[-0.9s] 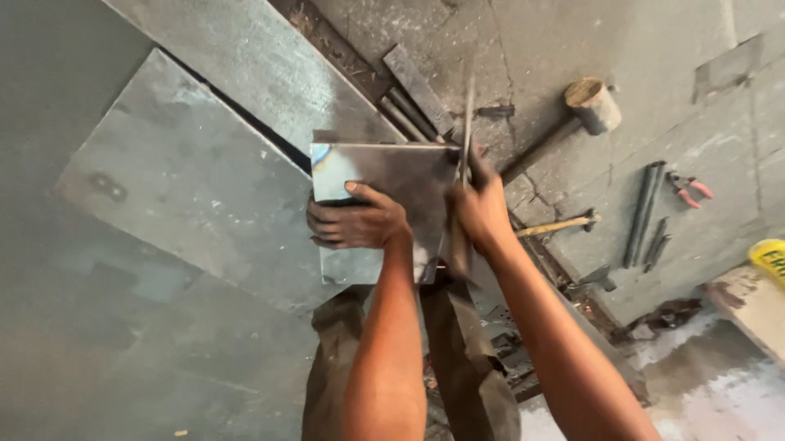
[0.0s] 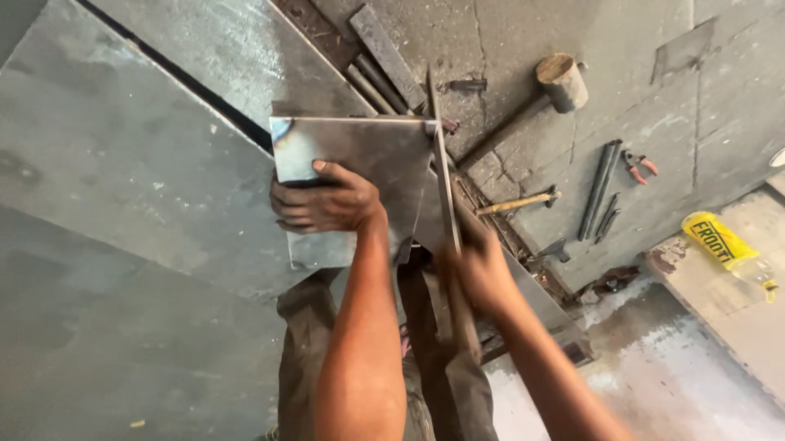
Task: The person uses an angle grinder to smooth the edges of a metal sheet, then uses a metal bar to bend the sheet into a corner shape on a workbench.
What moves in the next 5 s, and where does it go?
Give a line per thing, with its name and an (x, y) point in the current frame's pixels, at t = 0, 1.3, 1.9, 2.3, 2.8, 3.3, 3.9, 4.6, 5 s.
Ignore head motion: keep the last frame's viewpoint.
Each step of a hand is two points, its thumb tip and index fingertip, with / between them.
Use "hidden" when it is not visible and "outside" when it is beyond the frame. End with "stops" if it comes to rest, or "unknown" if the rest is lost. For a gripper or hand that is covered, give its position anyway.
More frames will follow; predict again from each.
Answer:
square metal sheet with folded edges: (352, 187) (354, 187) (356, 188) (362, 185) (376, 180) (384, 183) stops
long metal file with wooden handle: (448, 211) (567, 167) (600, 223) (608, 220) (469, 164) (479, 146) (505, 235) (474, 158) (478, 146)
left hand: (311, 159)/(271, 182) (317, 164)/(277, 184) (326, 160)/(285, 175) (336, 152)/(293, 166) (344, 154)/(301, 164) (347, 156)/(305, 166) (343, 155)/(301, 164) (347, 157)/(303, 169) (351, 158)/(307, 167)
right hand: (450, 260)/(450, 192) (562, 200)/(543, 131) (599, 249)/(548, 181) (589, 243)/(547, 176) (474, 226)/(475, 178) (468, 172)/(479, 157) (501, 284)/(508, 224) (461, 176)/(478, 134) (453, 161)/(508, 125)

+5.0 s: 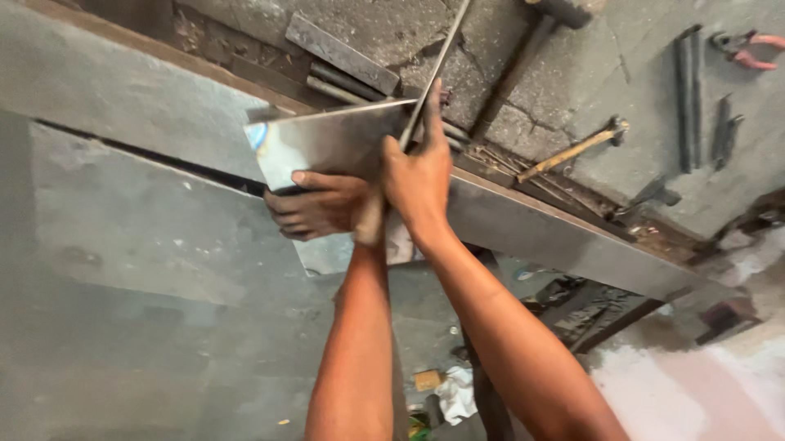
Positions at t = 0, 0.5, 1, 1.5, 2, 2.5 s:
square metal sheet with folded edges: (343, 184) (344, 188) (350, 181) (321, 209) hidden outside
long metal file with wooden handle: (415, 116) (430, 123) (592, 159) (675, 182) (641, 163) hidden
left hand: (291, 174)/(266, 194) (291, 175)/(263, 194) (318, 188)/(266, 191) (275, 178)/(225, 199) unknown
right hand: (393, 142)/(441, 79) (439, 141)/(438, 109) (569, 195)/(585, 179) (629, 249)/(640, 225) (611, 187)/(606, 145) (733, 83)/(718, 62)

